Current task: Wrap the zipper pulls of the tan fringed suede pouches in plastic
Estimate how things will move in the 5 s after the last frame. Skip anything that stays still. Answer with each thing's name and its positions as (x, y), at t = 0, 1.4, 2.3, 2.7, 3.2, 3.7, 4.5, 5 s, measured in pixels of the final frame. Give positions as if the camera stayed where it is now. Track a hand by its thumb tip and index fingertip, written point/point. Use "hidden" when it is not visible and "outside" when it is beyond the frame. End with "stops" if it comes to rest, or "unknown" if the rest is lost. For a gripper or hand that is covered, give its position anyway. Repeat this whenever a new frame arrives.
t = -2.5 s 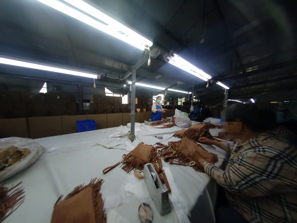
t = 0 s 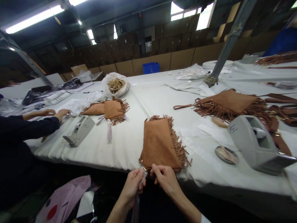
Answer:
long clear plastic sleeve: (139, 191) (136, 191) (140, 191) (137, 199) (134, 208) (131, 221) (138, 185) (145, 182)
left hand: (146, 168)/(146, 176) (141, 184)/(144, 182) (146, 170)/(146, 174) (142, 169)/(142, 173) (142, 174)/(143, 182) (141, 173)/(143, 180) (142, 175)/(144, 179) (144, 179)/(147, 174)
right hand: (152, 164)/(150, 173) (155, 165)/(156, 170) (152, 172)/(153, 180) (144, 170)/(147, 180) (142, 173)/(144, 181) (140, 171)/(145, 181) (143, 170)/(149, 180) (146, 171)/(146, 179)

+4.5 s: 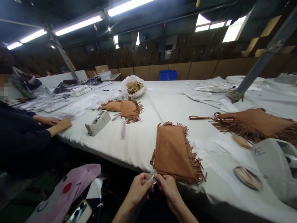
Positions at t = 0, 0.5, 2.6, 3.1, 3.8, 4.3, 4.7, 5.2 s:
tan fringed suede pouch: (174, 152) (174, 151) (172, 159) (172, 159) (175, 155) stops
long clear plastic sleeve: (148, 185) (154, 184) hidden hidden (132, 205) (132, 204) (157, 188) (152, 184)
right hand: (154, 171)/(159, 183) (156, 173)/(156, 181) outside outside (158, 179)/(159, 193) (157, 179)/(159, 192) (161, 183)/(165, 184) (168, 185)/(167, 189)

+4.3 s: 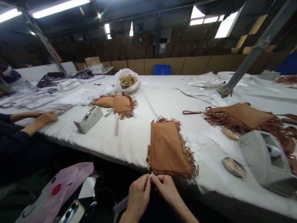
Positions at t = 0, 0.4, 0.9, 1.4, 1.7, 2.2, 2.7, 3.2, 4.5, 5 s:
tan fringed suede pouch: (168, 149) (169, 149) (167, 150) (167, 149) (167, 150) (168, 152) (159, 139) (160, 142) (156, 142) (155, 139)
long clear plastic sleeve: (126, 201) (154, 184) (151, 183) (158, 192) (162, 195) (167, 189) (171, 184) stops
left hand: (149, 179)/(154, 177) (152, 178)/(155, 182) (149, 172)/(150, 176) (153, 176)/(154, 188) (156, 182)/(157, 190) (144, 166)/(154, 160) (148, 168)/(151, 170) (154, 169)/(155, 168) (173, 157)/(169, 156) (172, 155)/(169, 155)
right hand: (151, 174)/(153, 186) (155, 178)/(159, 178) (162, 179)/(162, 183) (156, 180)/(158, 170) (157, 179)/(157, 176) (175, 177)/(168, 165) (172, 154)/(164, 151) (154, 169)/(150, 167) (238, 164)/(236, 167) (242, 157)/(242, 162)

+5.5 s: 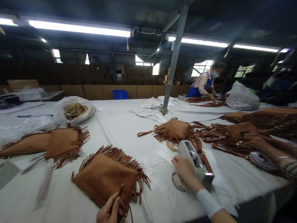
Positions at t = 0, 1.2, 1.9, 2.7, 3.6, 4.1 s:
small clear plastic sleeve: hidden (120, 199) (129, 180) (122, 190) outside outside
left hand: (120, 197)/(122, 194) (117, 201)/(122, 200) (116, 200)/(121, 201) (117, 206)/(119, 207) outside outside
right hand: (172, 159)/(174, 160) (117, 211)/(119, 214) (124, 182)/(126, 184) (113, 204)/(117, 203) (120, 219)/(110, 211) (117, 220)/(106, 221)

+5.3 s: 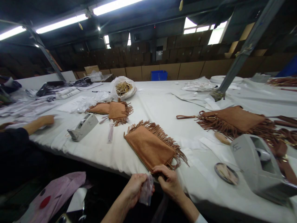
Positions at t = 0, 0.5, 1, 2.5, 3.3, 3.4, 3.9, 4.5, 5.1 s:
small clear plastic sleeve: (147, 190) (146, 191) (146, 191) (144, 191) (146, 182) (146, 181) (147, 181) (139, 187) (141, 187)
left hand: (150, 171)/(151, 181) (153, 176)/(149, 181) (151, 176)/(148, 181) (148, 176)/(145, 177) (145, 177)/(147, 176) (146, 177)/(147, 176) (143, 182)/(149, 177) (126, 199)/(130, 194) (144, 174)/(141, 181)
right hand: (161, 176)/(154, 174) (160, 176)/(154, 175) (160, 176)/(153, 174) (147, 173)/(153, 183) (146, 173)/(149, 182) (146, 173)/(149, 182) (146, 173)/(148, 180) (144, 173)/(147, 180) (145, 173)/(149, 183)

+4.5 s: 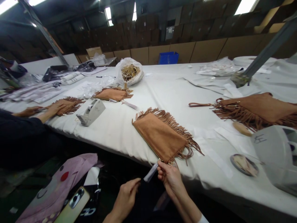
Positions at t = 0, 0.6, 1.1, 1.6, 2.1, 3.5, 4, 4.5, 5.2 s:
tan fringed suede pouch: (161, 136) (160, 136) (161, 136) (161, 136) (161, 137) (166, 139) (164, 139) (162, 138) (159, 136)
small clear plastic sleeve: (151, 172) (153, 173) (158, 167) (159, 167) (159, 166) (160, 165) (158, 164) (158, 166) (155, 167)
left hand: (138, 181)/(141, 177) (156, 161)/(153, 167) (159, 162)/(156, 169) (159, 162)/(157, 169) (160, 163)/(157, 170) (160, 163)/(157, 169) (160, 163)/(155, 169) (160, 165)/(159, 172) (154, 167)/(158, 171)
right hand: (157, 160)/(159, 167) (157, 160)/(161, 169) (162, 163)/(160, 169) (164, 158)/(161, 166) (161, 160)/(162, 169) unknown

